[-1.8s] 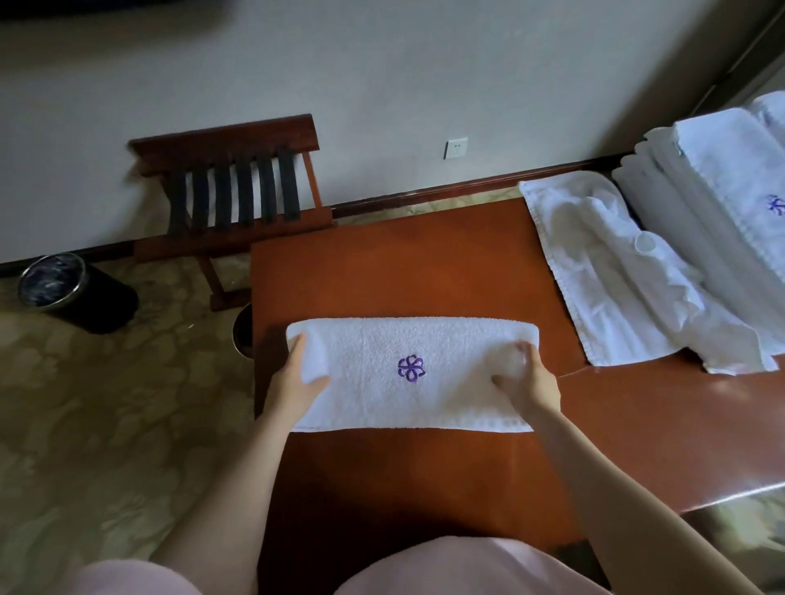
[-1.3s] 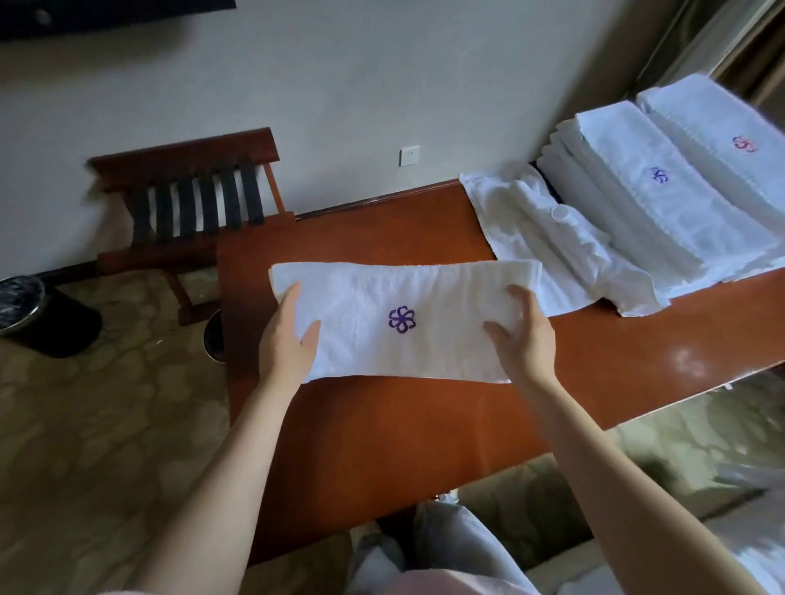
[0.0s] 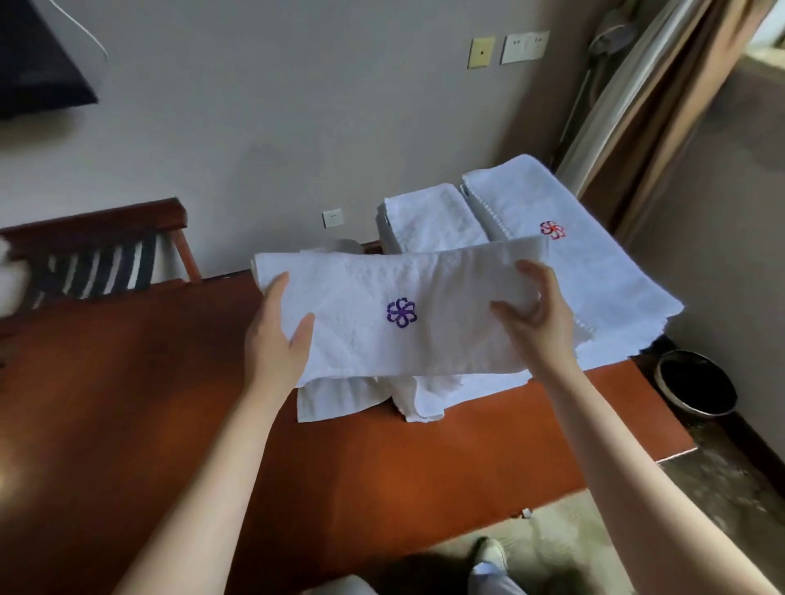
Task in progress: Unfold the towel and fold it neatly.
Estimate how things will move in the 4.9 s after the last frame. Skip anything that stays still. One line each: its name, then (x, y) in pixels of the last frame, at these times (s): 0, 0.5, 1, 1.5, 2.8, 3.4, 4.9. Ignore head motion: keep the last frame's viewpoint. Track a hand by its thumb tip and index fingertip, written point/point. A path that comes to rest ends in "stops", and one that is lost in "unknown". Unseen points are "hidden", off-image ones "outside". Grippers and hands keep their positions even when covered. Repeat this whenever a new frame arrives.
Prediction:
white towel with purple flower: (402, 313) (439, 283) (477, 254) (447, 234) (467, 223) (460, 252) (447, 286)
left hand: (307, 313)/(283, 274) (391, 266)/(377, 236) (471, 197)/(458, 184) (454, 182)/(441, 174) (446, 248)/(449, 236) (461, 337)/(460, 326) (395, 198)/(393, 200)
right hand: (492, 304)/(514, 267) (508, 236)/(506, 195) (481, 177)/(445, 143) (439, 180)/(415, 153) (524, 222)/(522, 213) (545, 310)/(532, 309) (456, 194)/(450, 179)

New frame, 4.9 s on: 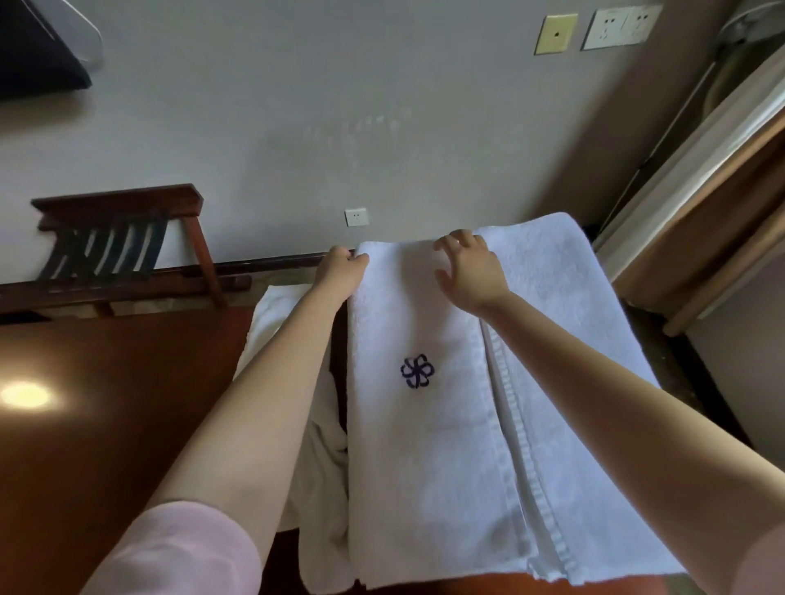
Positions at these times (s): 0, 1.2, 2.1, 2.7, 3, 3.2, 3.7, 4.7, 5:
white towel with purple flower: (420, 374) (418, 366) (413, 367) (413, 368) (414, 352) stops
white towel with red flower: (313, 429) (313, 429) (313, 429) (313, 429) (313, 429) (313, 429) (274, 445) (217, 428) (111, 452)
left hand: (361, 261)/(350, 270) (388, 332)/(386, 322) (379, 546)/(392, 498) (383, 545)/(388, 498) (374, 494)/(373, 463) (332, 467)/(340, 452) (207, 468)/(217, 466) (97, 474)/(124, 456) outside
right hand: (441, 269)/(439, 243) (439, 330)/(436, 306) (483, 565)/(469, 554) (476, 556)/(466, 526) (466, 519)/(454, 485) (436, 507)/(422, 484) (300, 475)/(304, 442) (129, 467)/(169, 432) (6, 503)/(54, 441)

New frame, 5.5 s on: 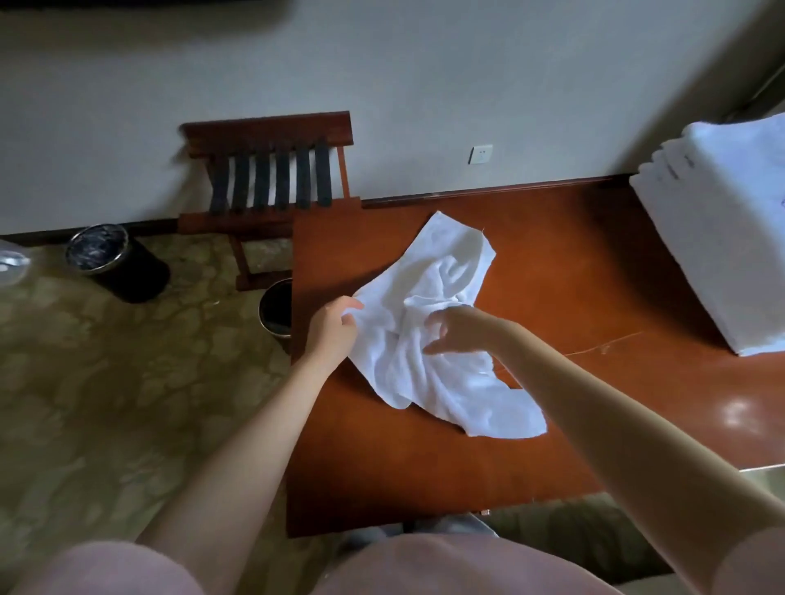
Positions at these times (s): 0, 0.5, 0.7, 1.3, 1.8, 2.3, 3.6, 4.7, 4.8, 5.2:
white towel with red flower: (423, 331) (397, 344) (437, 334) (440, 329) (435, 298) (451, 282) (466, 316) (462, 334) (460, 334) (465, 312)
left hand: (341, 319)/(363, 308) (283, 282)/(302, 269) (333, 288)/(327, 280) (354, 289)/(344, 292) (350, 266)/(332, 255) (397, 267)/(386, 256) (513, 411)/(491, 350) (465, 439)/(450, 421) (455, 421)/(447, 412) (436, 343)/(433, 348)
right hand: (423, 353)/(427, 327) (434, 305)/(443, 308) (509, 281)/(527, 278) (438, 276)/(452, 253) (432, 238)/(442, 231) (477, 241)/(483, 228) (546, 333)/(538, 289) (512, 439)/(520, 393) (516, 427)/(517, 397) (497, 383)/(520, 384)

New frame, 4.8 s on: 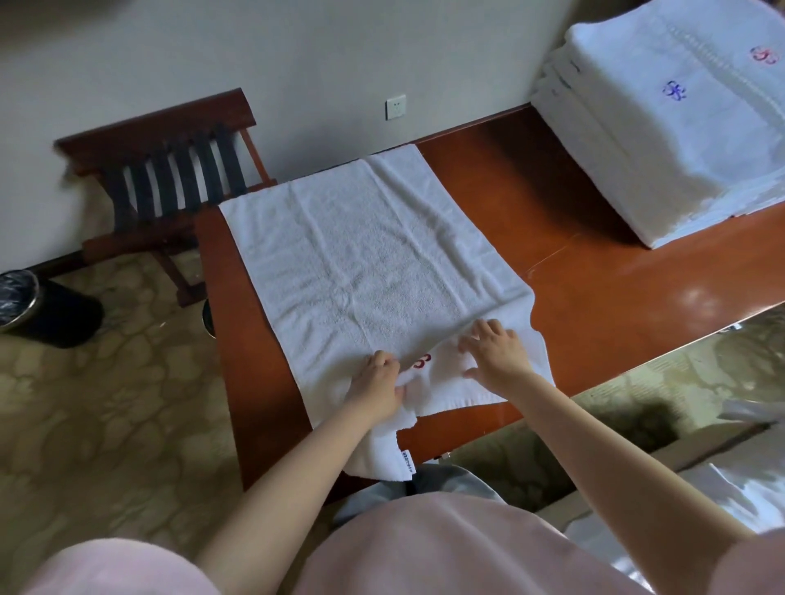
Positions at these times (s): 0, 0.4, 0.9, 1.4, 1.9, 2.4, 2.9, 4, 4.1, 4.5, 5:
white towel with red flower: (374, 294) (358, 267) (347, 183) (283, 13) (367, 167) (392, 286) (377, 297) (389, 292) (386, 292) (388, 274) (346, 111)
left hand: (401, 379)/(393, 373) (357, 309)/(353, 315) (280, 128)/(276, 151) unknown
right hand: (460, 370)/(457, 341) (428, 333)/(451, 328) (429, 109)/(445, 134) unknown

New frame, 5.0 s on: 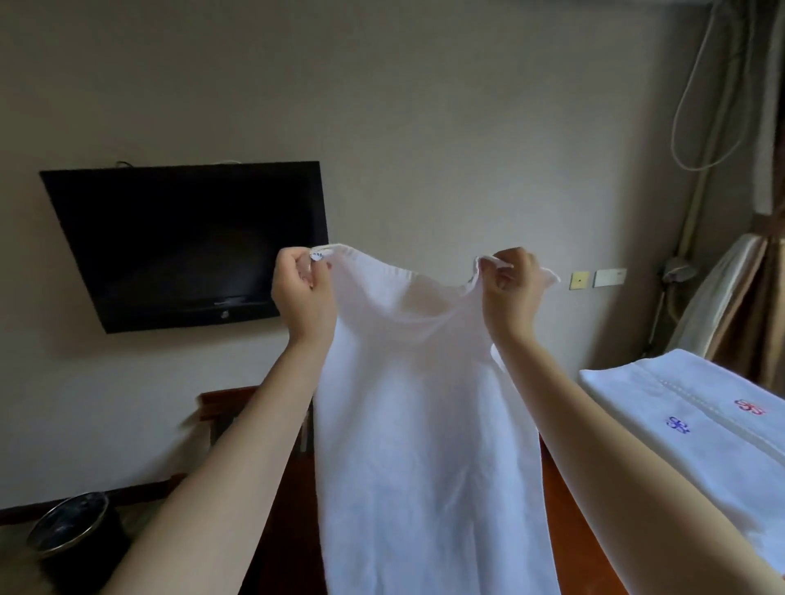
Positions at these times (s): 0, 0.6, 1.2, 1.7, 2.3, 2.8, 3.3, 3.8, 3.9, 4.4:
white towel with red flower: (423, 423) (375, 356) (382, 363) (385, 464) (394, 541) (391, 543) (390, 540) (390, 546) stops
left hand: (313, 259)/(316, 265) (250, 136)/(258, 129) (269, 214)/(263, 214) (308, 341)/(308, 348) (303, 471)/(303, 483) outside outside outside outside outside
right hand: (488, 264)/(490, 267) (499, 167)/(498, 167) (462, 208)/(460, 210) (447, 337)/(448, 336) (462, 462)/(463, 464) outside outside outside outside outside

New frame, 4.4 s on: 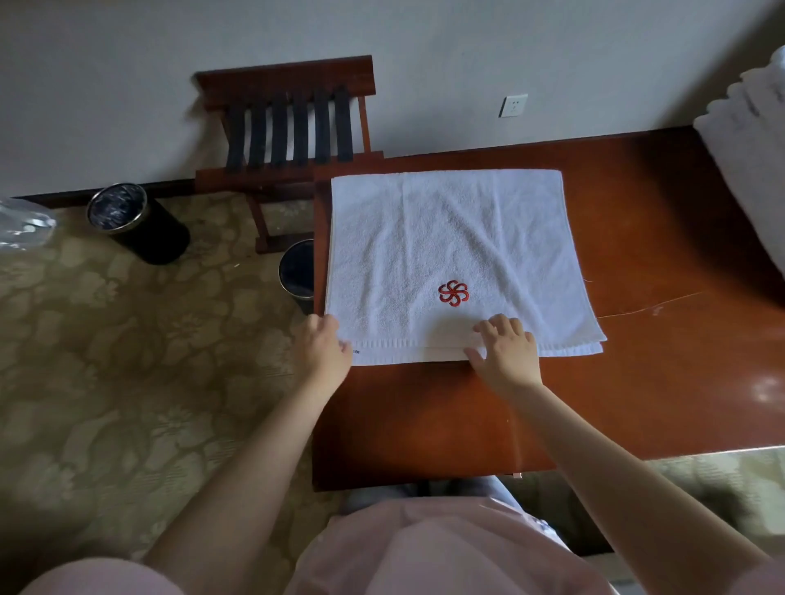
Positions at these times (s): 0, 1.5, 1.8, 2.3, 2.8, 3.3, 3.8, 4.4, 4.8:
white towel with red flower: (454, 264) (455, 259) (453, 270) (454, 268) (457, 261) (451, 267) (462, 243) (510, 179) (477, 259)
left hand: (342, 342)/(333, 330) (348, 335)/(355, 328) (342, 366)/(348, 370) (376, 355)/(375, 344) (347, 349)/(363, 336) (400, 357)/(386, 340) (355, 300)/(356, 307) (305, 40)/(281, 92) (325, 108)/(320, 131)
right hand: (469, 347)/(477, 330) (579, 314)/(575, 309) (561, 358)/(554, 354) (508, 372)/(515, 348) (444, 339)/(437, 316) (553, 348)/(543, 340) (570, 290)/(564, 277) (767, 18)/(754, 33) (633, 99)/(637, 105)

